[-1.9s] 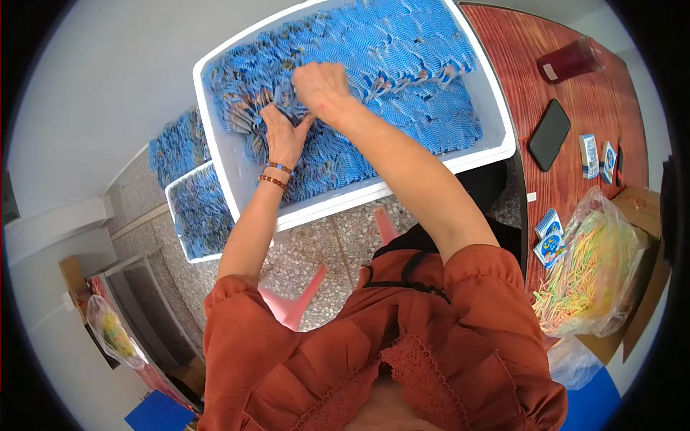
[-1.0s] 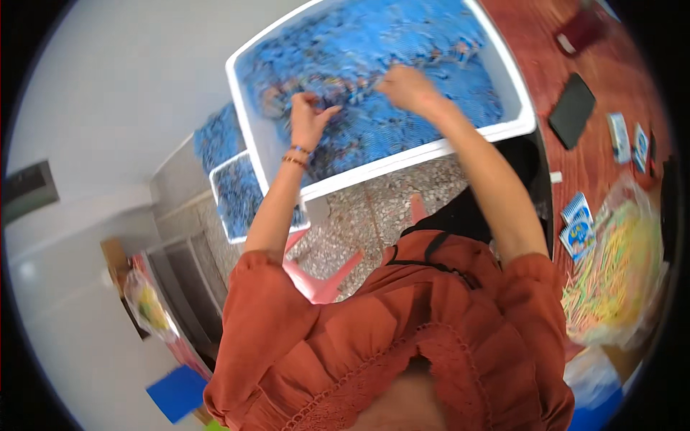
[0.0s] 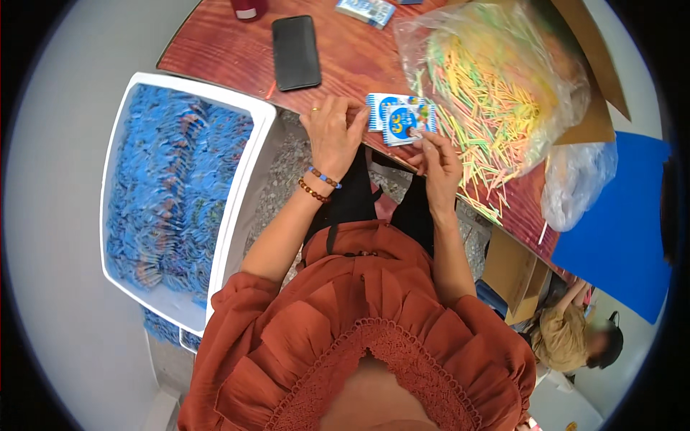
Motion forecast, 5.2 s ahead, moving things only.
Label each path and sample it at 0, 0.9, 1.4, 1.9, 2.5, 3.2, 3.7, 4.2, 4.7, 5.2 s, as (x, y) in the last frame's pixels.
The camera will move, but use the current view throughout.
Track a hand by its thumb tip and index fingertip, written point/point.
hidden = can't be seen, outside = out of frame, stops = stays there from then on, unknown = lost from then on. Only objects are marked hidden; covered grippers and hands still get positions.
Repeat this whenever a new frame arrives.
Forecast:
blue and white candy packet: (409, 123) (416, 114) (424, 122) (418, 112) (413, 111) (402, 109) (407, 110) (409, 109) (429, 96) (449, 102)
bunch of pastel candy sticks: hidden hidden hidden hidden hidden hidden (463, 68) (473, 80) (507, 85) (531, 104)
left hand: (365, 114)/(354, 108) (423, 116)/(422, 114) (421, 111)/(423, 108) (411, 101)/(416, 104) (395, 96)/(405, 103) (382, 96)/(392, 101) (390, 98)/(397, 103) (395, 97)/(403, 102) (412, 87)/(422, 95) (433, 89)/(440, 101)
right hand: (427, 143)/(422, 134) (432, 119)/(427, 110) (440, 125)/(435, 116) (476, 128)/(473, 118) (456, 71)/(459, 70) (455, 64)/(459, 61) (461, 63)/(462, 57) (470, 73)/(466, 73) (509, 77)/(502, 73) (533, 99)/(524, 90)

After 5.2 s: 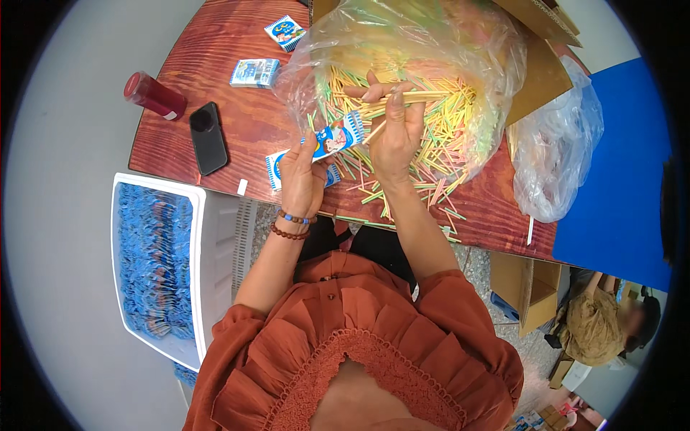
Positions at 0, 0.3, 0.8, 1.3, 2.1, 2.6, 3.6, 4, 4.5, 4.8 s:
blue and white candy packet: (333, 137) (346, 136) (349, 133) (358, 115) (364, 104) (368, 106) (365, 106) (362, 106) (346, 105) (338, 109)
left hand: (308, 133)/(322, 139) (321, 133)/(333, 138) (323, 130)/(338, 131) (336, 107)/(348, 108) (342, 98)/(352, 96) (343, 101)/(354, 100) (343, 103)/(356, 100) (341, 104)/(355, 99) (325, 104)/(336, 97) (319, 106)/(331, 101)
right hand: (398, 93)/(388, 88) (417, 90)/(408, 89) (415, 104)/(406, 94) (395, 96)/(380, 85) (401, 87)/(388, 77) (410, 83)/(397, 73) (395, 94)/(390, 85) (400, 87)/(398, 83) (380, 125)/(387, 126) (391, 116)/(396, 119)

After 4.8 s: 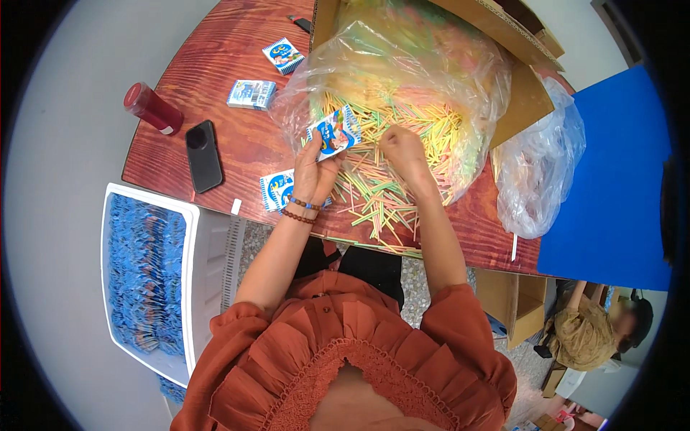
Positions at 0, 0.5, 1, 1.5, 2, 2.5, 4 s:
blue and white candy packet: (333, 133) (335, 136) (305, 131) (261, 125) (253, 108) stops
blue and white candy packet: (286, 192) (286, 192) (286, 192) (286, 192) (286, 192) (293, 182) (305, 163)
left hand: (315, 130)/(326, 125) (311, 134)/(325, 127) (284, 134)/(293, 123) (248, 136)/(242, 127) (283, 178)/(268, 167) (288, 178)/(274, 172) (288, 156)/(290, 153)
right hand: (383, 141)/(386, 144) (357, 124)/(354, 120) (310, 114)/(308, 96) (258, 119)/(262, 117) (264, 94)/(268, 77) (313, 178)/(316, 160) (319, 160)/(323, 166)

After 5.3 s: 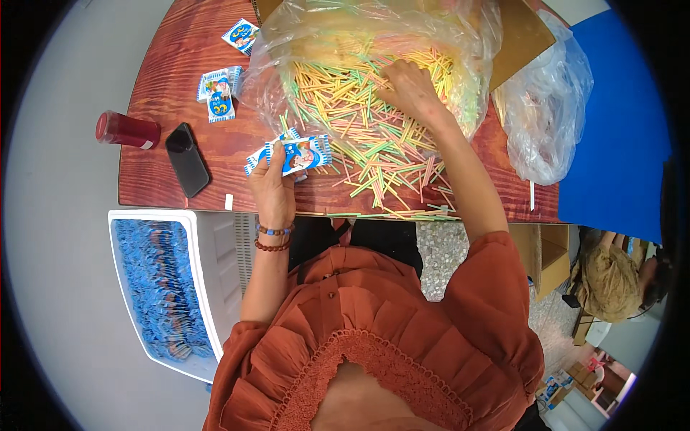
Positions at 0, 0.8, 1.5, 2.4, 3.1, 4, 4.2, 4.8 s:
blue and white candy packet: (299, 154) (297, 155) (312, 143) (309, 125) (304, 119) (223, 127) (218, 134) (221, 106)
bunch of pastel candy sticks: hidden hidden (408, 65) (347, 98) hidden hidden hidden hidden
left hand: (276, 146)/(286, 144) (277, 149)/(286, 145) (294, 135)/(302, 135) (289, 122)/(305, 119) (288, 118)/(302, 106) (209, 137)/(221, 120) (205, 139)/(216, 120) (239, 132)/(220, 124)
right hand: (385, 90)/(387, 74) (381, 91)/(378, 81) (397, 58)/(390, 58) (347, 91)/(335, 89) (326, 82)/(307, 70) (239, 93)/(237, 86) (225, 121)/(233, 106) (227, 85)/(234, 76)

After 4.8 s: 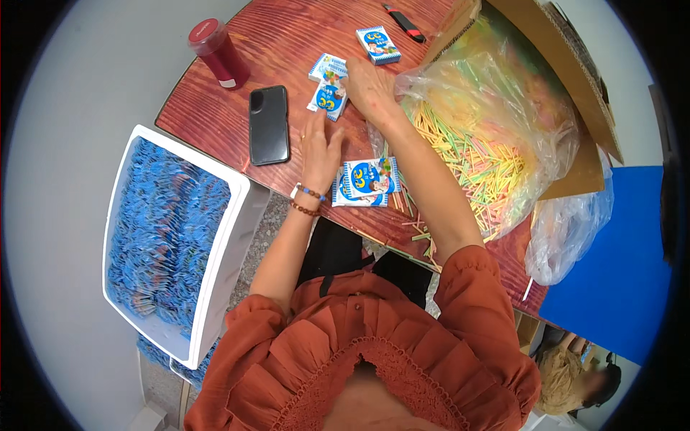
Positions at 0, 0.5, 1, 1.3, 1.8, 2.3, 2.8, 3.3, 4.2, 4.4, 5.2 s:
blue and white candy packet: (372, 175) (376, 175) (395, 160) (415, 180) (428, 182) (427, 189) (434, 189) (433, 191) (435, 192) (437, 190) (417, 179)
bunch of pastel candy sticks: hidden hidden hidden hidden hidden hidden hidden hidden (487, 159) (507, 150) (491, 162)
left hand: (335, 129)/(317, 109) (354, 163)/(339, 159) (356, 148)/(359, 145) (375, 155)/(377, 150) (376, 155)/(386, 162) (376, 162)/(383, 171) (381, 164)/(389, 168) (381, 165)/(389, 170) (386, 168)/(393, 168) (387, 166)/(394, 168) (370, 159)/(379, 161)
right hand: (344, 79)/(353, 74) (438, 167)/(440, 165) (396, 153)/(393, 152) (404, 167)/(403, 170) (437, 178)/(434, 172) (446, 186)/(444, 180) (474, 170)/(470, 164) (478, 155)/(480, 146) (480, 156)/(478, 152) (499, 149)/(494, 150) (488, 165)/(490, 164)

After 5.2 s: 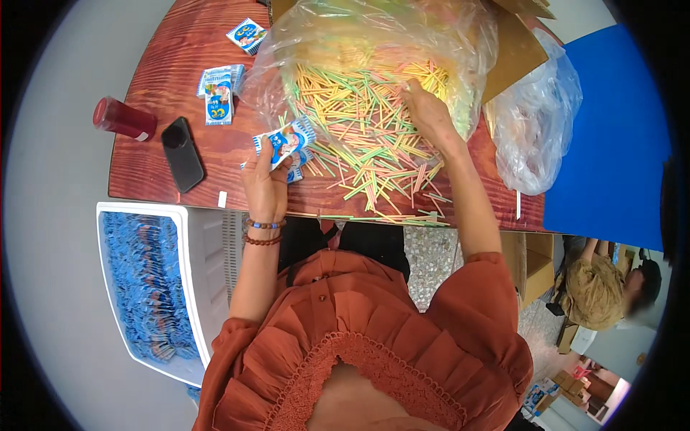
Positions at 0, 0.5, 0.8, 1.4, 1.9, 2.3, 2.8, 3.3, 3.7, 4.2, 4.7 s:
blue and white candy packet: (286, 141) (302, 142) (300, 142) (298, 131) (295, 133) (299, 125) (316, 94) (249, 108) (219, 107) stops
blue and white candy packet: (293, 165) (293, 165) (293, 165) (293, 165) (293, 165) (293, 165) (293, 165) (293, 165) (293, 165) (277, 162) (278, 150)
bunch of pastel candy sticks: (410, 88) (392, 93) (406, 82) (383, 80) (350, 100) (344, 98) hidden hidden hidden hidden hidden
left hand: (266, 142)/(278, 139) (279, 140)/(291, 140) (279, 140)/(291, 141) (277, 132)/(290, 133) (275, 133)/(291, 134) (280, 123)/(297, 116) (304, 97)/(322, 85) (250, 119)/(253, 106) (234, 151)/(218, 145) (262, 156)/(252, 156) (266, 145)/(268, 145)
right hand: (406, 92)/(411, 90) (391, 101)/(393, 99) (399, 83)/(395, 82) (384, 75)/(369, 74) (347, 93)/(332, 90) (327, 97)/(315, 87) (358, 65)/(336, 51) (264, 99)/(261, 92) (227, 91)/(224, 79) (280, 123)/(281, 112) (296, 142)/(299, 145)

